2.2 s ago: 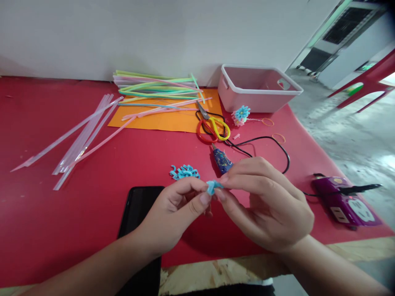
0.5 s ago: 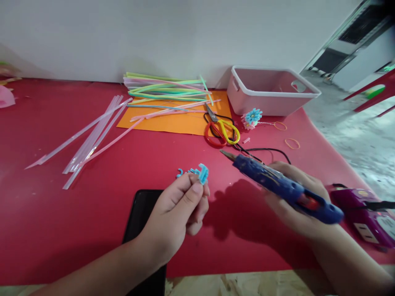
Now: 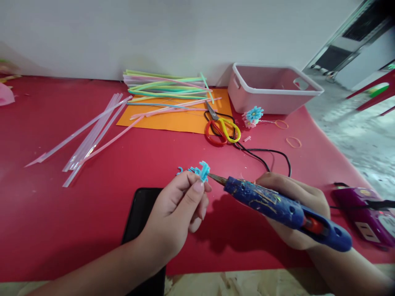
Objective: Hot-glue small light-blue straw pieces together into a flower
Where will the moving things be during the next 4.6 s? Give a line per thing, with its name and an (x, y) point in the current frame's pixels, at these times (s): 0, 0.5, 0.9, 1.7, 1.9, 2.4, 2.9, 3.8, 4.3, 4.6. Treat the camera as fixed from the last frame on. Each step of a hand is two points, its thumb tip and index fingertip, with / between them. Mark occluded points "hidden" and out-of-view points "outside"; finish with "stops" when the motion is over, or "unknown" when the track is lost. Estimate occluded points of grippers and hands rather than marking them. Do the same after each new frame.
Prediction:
light-blue straw flower on a thin stem: (204, 172) (205, 172) (206, 173) (208, 173) (207, 173) (208, 173) (210, 175) (211, 176) (212, 178) (216, 180)
dark-blue hot glue gun: (281, 210) (285, 215) (288, 216) (293, 216) (293, 215) (292, 220) (299, 218) (301, 224) (307, 223) (306, 228)
left hand: (213, 180)/(201, 196) (214, 180)/(200, 198) (212, 182)/(200, 199) (212, 181)/(204, 197) (214, 182)/(204, 196) (215, 183)/(208, 197) (217, 186)/(211, 201) (215, 186)/(210, 201) (213, 187)/(209, 205) (212, 190)/(210, 208)
right hand: (261, 204)/(257, 195) (266, 209)/(262, 201) (267, 205)/(264, 200) (272, 206)/(269, 204) (271, 208)/(266, 200) (272, 207)/(269, 205) (274, 202)/(273, 206) (277, 207)/(269, 202) (279, 205)/(272, 202) (285, 213)/(273, 207)

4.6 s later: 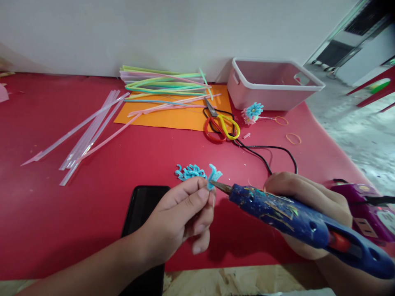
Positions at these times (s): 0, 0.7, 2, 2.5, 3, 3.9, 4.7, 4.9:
light-blue straw flower on a thin stem: (214, 178) (207, 173) (187, 156) (201, 167) (193, 163) (201, 169) (212, 179) (218, 184)
dark-blue hot glue gun: (305, 226) (310, 219) (251, 182) stops
small light-blue straw piece: hidden hidden hidden (215, 171) (216, 182) (221, 183) (229, 191) (228, 190)
left hand: (210, 188)/(208, 206) (206, 182)/(202, 200) (195, 167)/(185, 179) (207, 178)/(199, 188) (203, 174)/(196, 179) (209, 178)/(201, 186) (222, 189)/(208, 197) (225, 192)/(211, 203)
right hand: (283, 210)/(272, 204) (278, 195)/(273, 194) (205, 180)/(205, 185) (220, 183)/(214, 179) (219, 192)/(224, 186) (223, 184)/(224, 177) (237, 188)/(228, 193) (237, 189)/(233, 196)

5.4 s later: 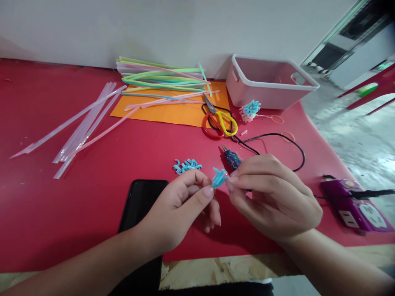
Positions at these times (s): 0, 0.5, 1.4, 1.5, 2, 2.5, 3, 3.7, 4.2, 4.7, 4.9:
light-blue straw flower on a thin stem: (218, 178) (219, 180) (219, 180) (220, 180) (208, 168) (162, 149) (172, 151) (193, 143) (199, 157) (203, 168) (204, 175)
small light-blue straw piece: hidden hidden hidden hidden hidden hidden hidden (198, 188) (221, 189) (230, 177) (228, 177)
left hand: (224, 185)/(208, 196) (224, 185)/(210, 194) (221, 185)/(208, 195) (222, 186)/(209, 195) (210, 173)/(201, 182) (169, 157)/(162, 164) (174, 158)/(170, 164) (191, 150)/(188, 158) (203, 163)/(194, 171) (212, 176)/(202, 187) (212, 190)/(196, 199)
right hand: (232, 180)/(230, 186) (234, 180)/(232, 188) (226, 185)/(229, 184) (226, 186)/(229, 186) (228, 189)/(234, 174) (183, 241)/(170, 214) (185, 251)/(167, 210) (199, 192)/(202, 193) (213, 193)/(224, 187) (220, 183)/(226, 177) (216, 186)/(225, 185)

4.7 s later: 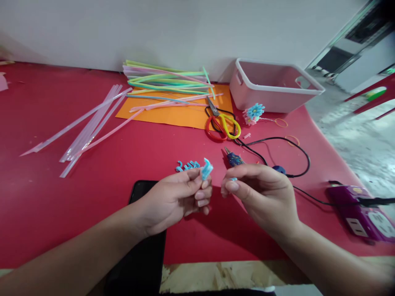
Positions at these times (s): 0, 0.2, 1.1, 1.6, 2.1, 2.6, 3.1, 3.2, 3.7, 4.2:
light-blue straw flower on a thin stem: (207, 170) (208, 178) (213, 175) (219, 180) stops
small light-blue straw piece: (233, 180) (232, 180) (226, 181) (239, 177) (237, 176) (229, 181) (221, 181) (221, 181) (221, 181) (220, 184)
left hand: (215, 179)/(205, 189) (215, 193)/(199, 201) (208, 181)/(204, 197) (216, 187)/(205, 206) (225, 189)/(209, 189) (219, 184)/(209, 196) (221, 186)/(207, 197) (221, 186)/(207, 197) (215, 188)/(206, 199) (217, 189)/(205, 201)
right hand: (223, 186)/(230, 180) (219, 189)/(228, 188) (231, 179)/(235, 179) (244, 175)/(248, 179) (241, 175)/(246, 177) (233, 181)/(237, 180) (227, 184)/(228, 187) (226, 184)/(228, 188) (229, 183)/(228, 190) (227, 186)/(227, 194)

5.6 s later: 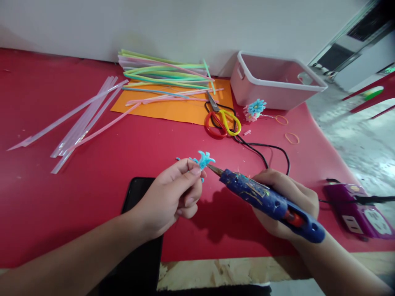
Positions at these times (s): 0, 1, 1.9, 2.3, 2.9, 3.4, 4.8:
light-blue straw flower on a thin stem: (204, 160) (206, 163) (206, 162) (204, 161) (192, 150) (169, 140) (196, 157)
dark-blue hot glue gun: (268, 201) (270, 203) (269, 206) (271, 206) (250, 174) (276, 169) (276, 169)
left hand: (200, 168)/(195, 177) (202, 170)/(197, 183) (201, 169)/(197, 182) (200, 170)/(201, 182) (189, 159)/(188, 171) (173, 150)/(170, 160) (203, 165)/(193, 174)
right hand: (253, 196)/(253, 191) (257, 197)/(259, 196) (256, 203)/(259, 198) (257, 201)/(253, 189) (260, 185)/(251, 166) (228, 178)/(213, 173) (223, 175)/(210, 178)

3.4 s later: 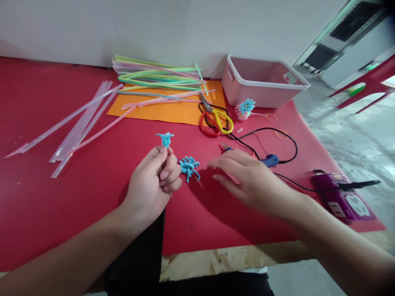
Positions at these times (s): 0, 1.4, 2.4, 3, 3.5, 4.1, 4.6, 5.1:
light-blue straw flower on a thin stem: (165, 140) (191, 155) (187, 153) (196, 156) (206, 164) (196, 159) (199, 161) (201, 160)
small light-blue straw piece: hidden (204, 170) (209, 172) (216, 179) (217, 182) (214, 178) (215, 174) (216, 170)
left hand: (169, 149)/(167, 159) (198, 161)/(190, 171) (199, 161)/(196, 167) (200, 165)/(204, 170) (214, 173)/(206, 179) (216, 180)/(205, 175) (217, 181)/(204, 176) (201, 164)/(199, 174)
right hand: (222, 173)/(208, 169) (217, 170)/(205, 173) (214, 172)/(213, 175) (221, 175)/(223, 180) (222, 178)/(227, 186) (212, 180)/(210, 178) (214, 185)/(211, 191) (224, 169)/(213, 169)

